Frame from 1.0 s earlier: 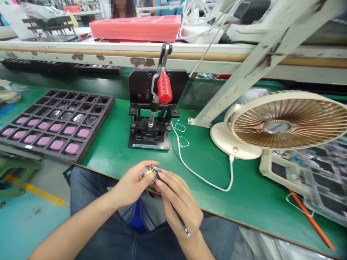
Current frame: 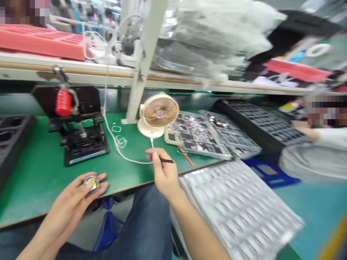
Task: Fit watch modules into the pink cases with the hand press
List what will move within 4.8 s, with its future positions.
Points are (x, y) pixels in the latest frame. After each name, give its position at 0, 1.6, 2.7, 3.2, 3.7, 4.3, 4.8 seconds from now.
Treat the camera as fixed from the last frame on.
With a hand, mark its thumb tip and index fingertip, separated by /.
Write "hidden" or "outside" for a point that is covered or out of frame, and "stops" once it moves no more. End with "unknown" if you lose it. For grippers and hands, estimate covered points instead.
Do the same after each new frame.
black tweezers: (165, 160) (225, 135) (135, 186) (138, 211) (235, 212) (204, 211) (127, 218)
watch module with yellow-edged battery: (92, 183) hidden (114, 184) (120, 202) (148, 217) (136, 208) (106, 204)
pink watch back cover: hidden hidden hidden hidden hidden (182, 196) (109, 202)
right hand: (156, 153)/(149, 153) (211, 137)/(215, 140) (121, 187)/(121, 196) (121, 212)/(132, 211) (228, 207)/(227, 210) (191, 199)/(194, 198) (114, 210)/(113, 205)

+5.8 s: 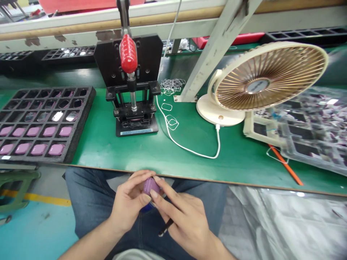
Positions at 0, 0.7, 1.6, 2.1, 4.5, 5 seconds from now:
black tweezers: (166, 227) (164, 207) outside hidden outside (126, 101)
watch module with yellow-edged battery: (151, 188) (146, 190) (131, 131) (118, 125) (123, 116) hidden
pink watch back cover: (152, 186) (147, 187) (131, 131) (118, 125) (122, 114) hidden
press lever with red grip: (128, 54) (128, 54) (128, 54) hidden outside (120, 55)
assembled pink watch case: hidden hidden (132, 115) (135, 115) (16, 119) (16, 119)
left hand: (150, 196)/(149, 176) (144, 190)/(145, 178) (132, 135)/(134, 129) (117, 128)/(120, 122) (81, 142)/(89, 135) (41, 112)/(36, 109)
right hand: (167, 203)/(151, 193) (151, 196)/(155, 206) (135, 4)/(120, 3) (135, 119)/(131, 112) outside (113, 74)/(95, 37)

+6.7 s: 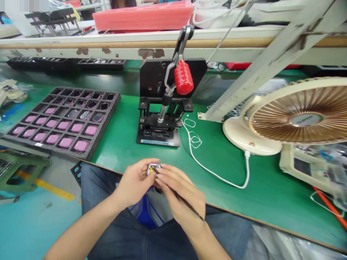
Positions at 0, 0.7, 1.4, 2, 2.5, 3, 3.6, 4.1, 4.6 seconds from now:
black tweezers: (180, 197) (199, 204) (256, 162) outside outside (329, 182) (197, 200) (192, 215) (196, 201)
watch module with yellow-edged battery: (153, 170) (162, 168) (161, 167) (168, 175) (168, 175) (178, 181) (165, 176) (162, 178) (162, 179)
thin white liner ring: hidden (172, 166) (194, 132) stops
left hand: (159, 174)/(161, 162) (163, 168)/(167, 158) (158, 161)/(162, 154) (169, 170)/(166, 162) (169, 170)/(167, 163) (175, 171)/(178, 167) (159, 170)/(159, 165) (163, 178)/(160, 170) (164, 184)/(159, 171)
right hand: (160, 182)/(156, 178) (178, 181)/(181, 181) (232, 145)/(214, 146) outside outside unknown

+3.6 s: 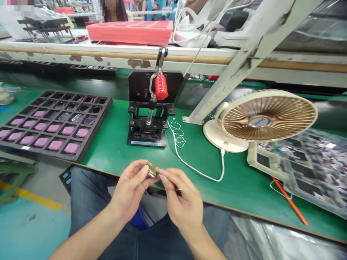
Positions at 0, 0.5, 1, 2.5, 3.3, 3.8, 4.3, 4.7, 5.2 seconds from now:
black tweezers: (178, 191) (173, 204) (177, 192) outside (181, 233) (180, 231) (175, 234) (163, 232) (162, 223)
watch module with yellow-edged battery: (152, 172) (149, 174) (149, 175) outside (164, 199) (154, 200) (155, 198) (155, 195) (156, 200)
pink watch back cover: hidden hidden hidden hidden (167, 198) (158, 199) (156, 197) (156, 194) (157, 198)
left hand: (147, 167)/(147, 163) (150, 174)/(147, 168) (150, 179)/(146, 168) (206, 244)/(199, 232) (161, 205)/(157, 184) (152, 212)/(152, 188) (152, 209)/(152, 186) (153, 206)/(153, 185) (151, 196)/(151, 186)
right hand: (163, 177)/(157, 172) (160, 185)/(155, 181) (155, 183)/(154, 179) outside (169, 210)/(168, 203) (162, 209)/(158, 202) (162, 211)/(156, 205) (167, 212)/(153, 199) (158, 208)/(158, 215)

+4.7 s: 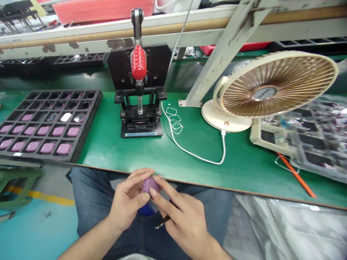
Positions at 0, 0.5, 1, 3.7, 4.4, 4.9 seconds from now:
black tweezers: (163, 222) (161, 214) (188, 122) outside (149, 4) (186, 107)
press lever with red grip: (139, 63) (139, 63) (139, 63) hidden outside (144, 66)
watch module with yellow-edged battery: (150, 187) (150, 193) (135, 143) hidden (131, 122) hidden
pink watch back cover: (151, 186) (151, 191) (135, 142) hidden (131, 121) hidden
left hand: (149, 197)/(149, 176) (147, 188)/(146, 178) (139, 146)/(144, 138) (145, 128)/(146, 119) (98, 157)/(109, 151) (61, 114)/(57, 111)
right hand: (167, 201)/(151, 190) (156, 199)/(156, 205) (161, 116)/(157, 116) outside (104, 2)/outside (148, 93)/(156, 83)

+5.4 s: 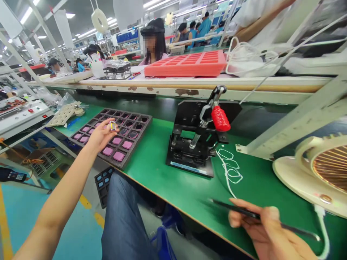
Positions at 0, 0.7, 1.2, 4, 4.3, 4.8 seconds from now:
black tweezers: (260, 217) (220, 244) (217, 248) hidden (255, 253) (221, 232)
watch module with yellow-edged battery: (112, 126) (182, 201) (180, 202) (211, 227) (202, 213) (192, 211)
left hand: (115, 123)/(116, 120) (195, 205)/(189, 196) (191, 206)/(188, 197) (208, 215)/(207, 210) (200, 209)/(194, 192) (196, 220)/(186, 200)
right hand: (257, 204)/(229, 203) (192, 220)/(190, 210) (190, 221)/(186, 212) unknown

